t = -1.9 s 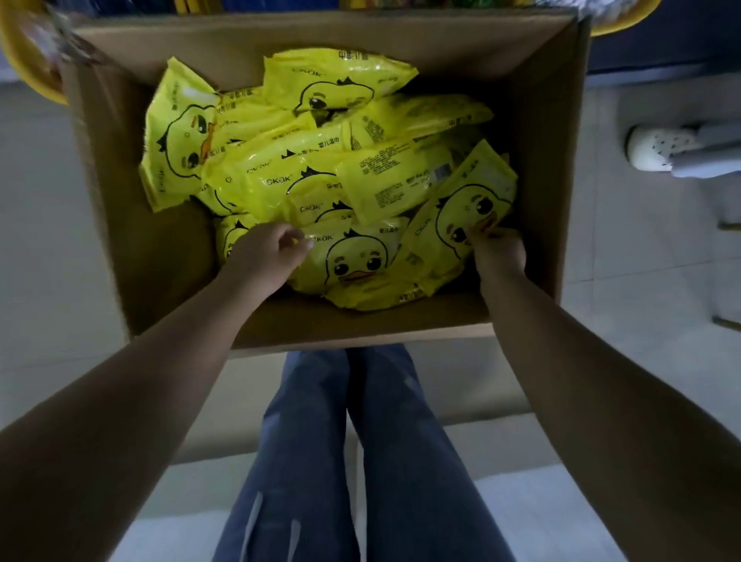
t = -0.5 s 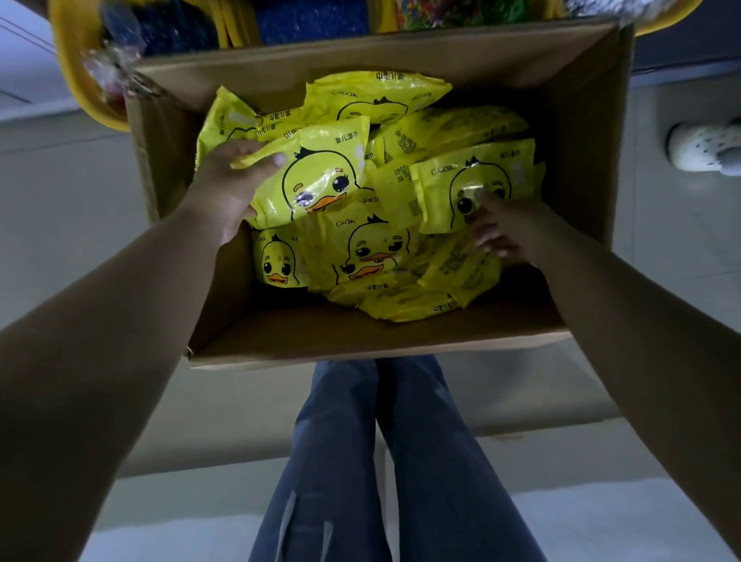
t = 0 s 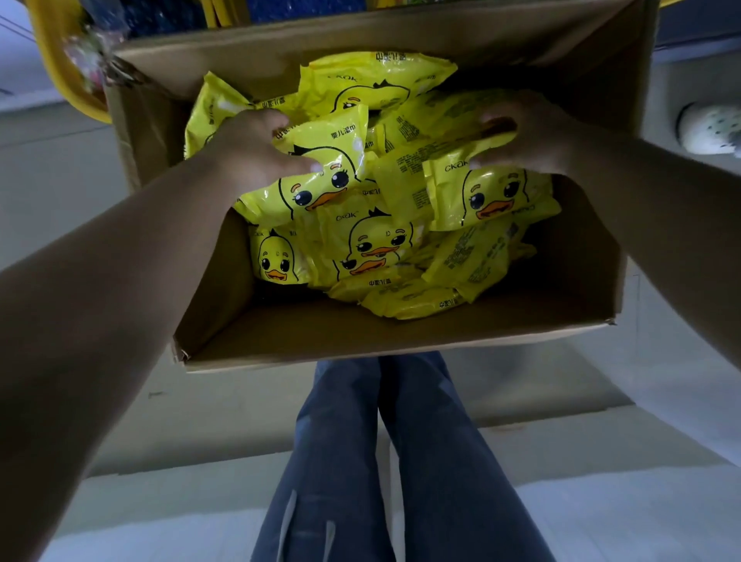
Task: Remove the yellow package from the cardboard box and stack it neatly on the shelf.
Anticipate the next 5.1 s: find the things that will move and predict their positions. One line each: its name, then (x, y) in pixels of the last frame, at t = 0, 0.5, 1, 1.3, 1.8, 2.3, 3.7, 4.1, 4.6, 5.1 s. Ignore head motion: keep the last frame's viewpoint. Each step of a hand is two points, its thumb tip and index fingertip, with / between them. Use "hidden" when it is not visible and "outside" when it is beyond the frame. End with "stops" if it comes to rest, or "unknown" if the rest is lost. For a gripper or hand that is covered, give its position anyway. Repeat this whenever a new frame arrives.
yellow duck wipes pack: (307, 168) (298, 202) hidden hidden hidden hidden hidden hidden hidden hidden
yellow duck wipes pack: (486, 185) (488, 216) outside hidden hidden hidden hidden hidden hidden hidden
left hand: (321, 155)/(285, 104) (305, 201)/(261, 166) unknown
right hand: (466, 162)/(476, 112) (480, 207)/(488, 205) unknown

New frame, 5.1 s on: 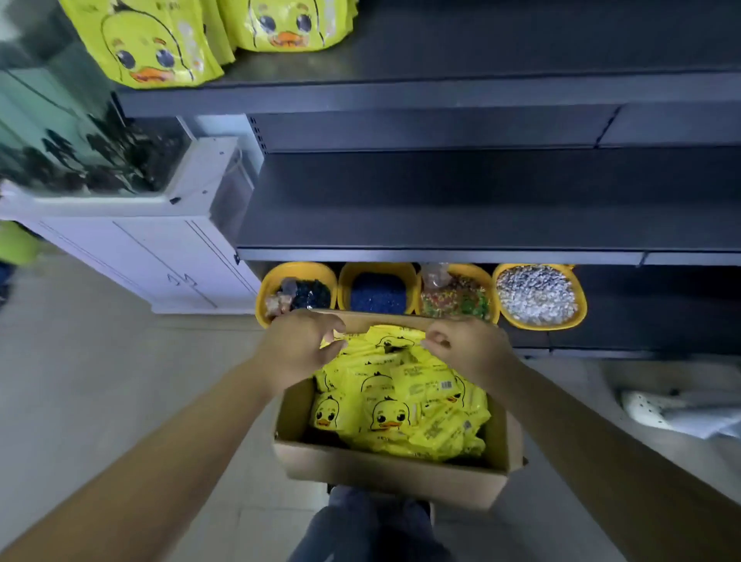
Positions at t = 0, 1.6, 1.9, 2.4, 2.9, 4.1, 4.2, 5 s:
yellow duck wipes pack: (424, 385) (414, 389) (408, 405) (442, 393) (443, 397) (495, 161) (496, 103) outside
yellow duck wipes pack: (390, 414) (390, 414) (391, 413) (392, 412) (392, 417) (303, 210) (271, 157) outside
left hand: (346, 336)/(345, 327) (401, 370)/(389, 358) (396, 381)/(379, 382) (386, 407)/(376, 390) (394, 417)/(383, 394) (306, 201)/(286, 206) (277, 159)/(269, 158) outside
right hand: (419, 329)/(422, 327) (416, 377)/(417, 384) (408, 392)/(407, 389) (445, 384)/(448, 383) (445, 390)/(448, 393) (495, 135)/(500, 164) (497, 78)/(502, 105) outside

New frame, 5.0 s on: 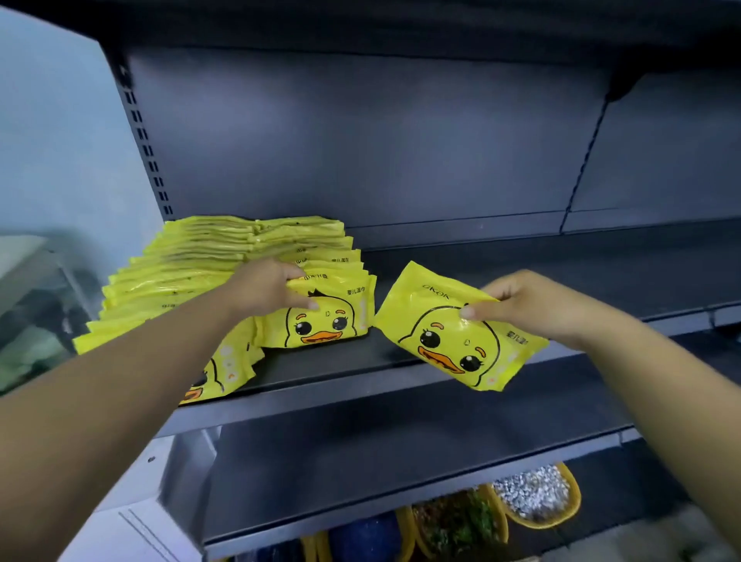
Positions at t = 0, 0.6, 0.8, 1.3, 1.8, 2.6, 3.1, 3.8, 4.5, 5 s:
yellow duck wipes pack: (457, 327) (349, 328) (326, 336) (324, 330) (320, 294) (332, 300) stops
yellow duck wipes pack: (322, 311) (297, 299) (297, 299) hidden hidden hidden hidden hidden hidden hidden
left hand: (320, 301)/(305, 269) (275, 327)/(254, 284) (255, 352)/(222, 314) (328, 366)/(312, 348) (338, 328)/(311, 318) (327, 379)/(302, 365) outside outside outside outside
right hand: (453, 311)/(460, 326) (338, 311)/(377, 298) (310, 319)/(328, 322) (338, 365)/(350, 296) (341, 316)/(335, 266) (371, 359)/(366, 319) outside outside outside outside

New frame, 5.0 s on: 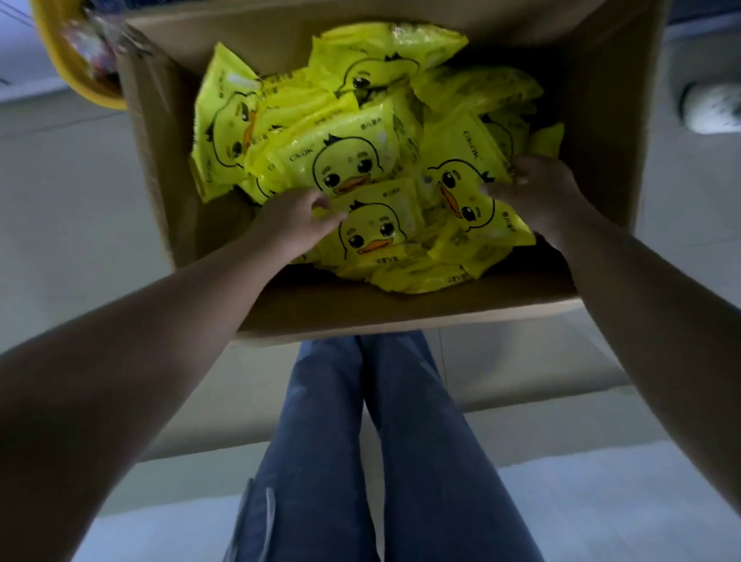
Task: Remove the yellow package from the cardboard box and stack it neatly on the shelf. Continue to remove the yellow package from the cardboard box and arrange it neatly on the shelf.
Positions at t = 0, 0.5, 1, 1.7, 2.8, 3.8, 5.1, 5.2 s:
yellow duck wipes pack: (469, 185) (469, 204) (529, 129) hidden hidden hidden hidden hidden
yellow duck wipes pack: (368, 226) (367, 231) (318, 205) hidden hidden hidden hidden hidden
left hand: (348, 206)/(330, 202) (361, 213)/(335, 211) (311, 192)/(252, 202) unknown
right hand: (474, 182)/(484, 171) (476, 189)/(478, 182) (547, 132)/(542, 103) unknown

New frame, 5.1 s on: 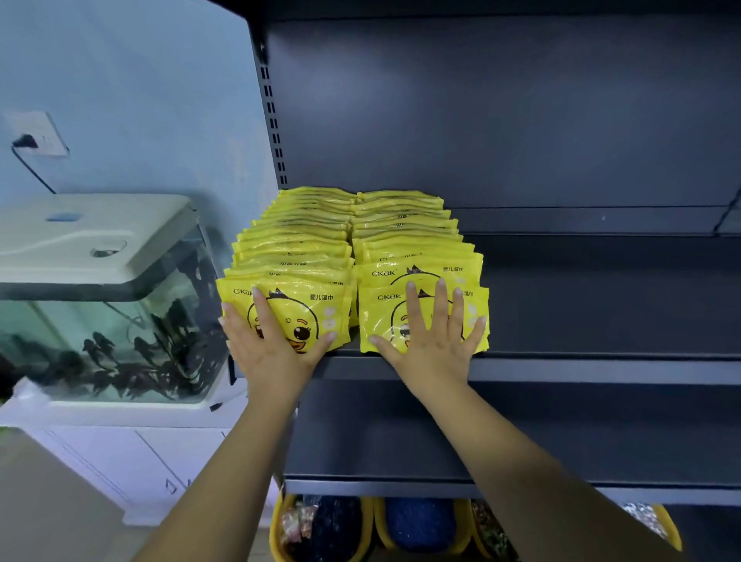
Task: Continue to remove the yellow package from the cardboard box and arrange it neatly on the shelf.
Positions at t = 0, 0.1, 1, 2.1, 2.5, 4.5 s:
left hand: (333, 316)/(261, 287) (331, 317)/(259, 287) (326, 328)/(261, 294) outside outside outside
right hand: (370, 328)/(414, 274) (375, 318)/(417, 269) (388, 367)/(406, 336) outside outside outside

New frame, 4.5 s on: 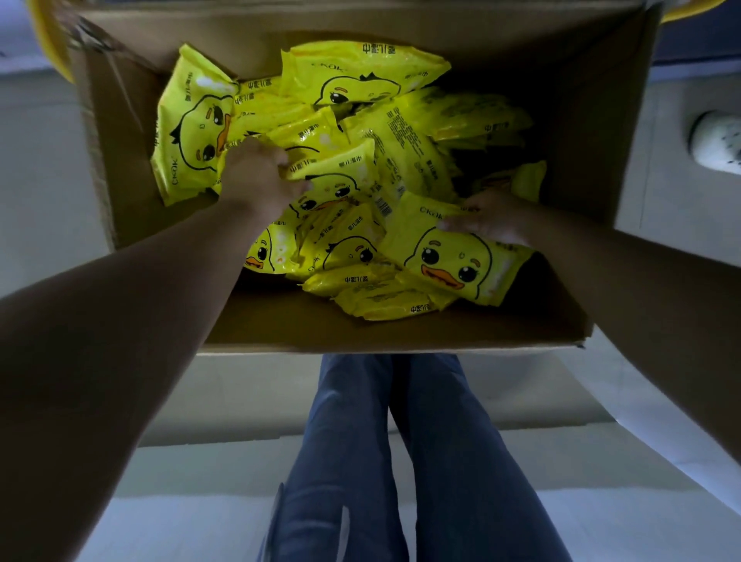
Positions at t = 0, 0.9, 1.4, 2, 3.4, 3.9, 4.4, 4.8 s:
yellow duck wipes pack: (455, 251) outside hidden hidden hidden hidden hidden hidden

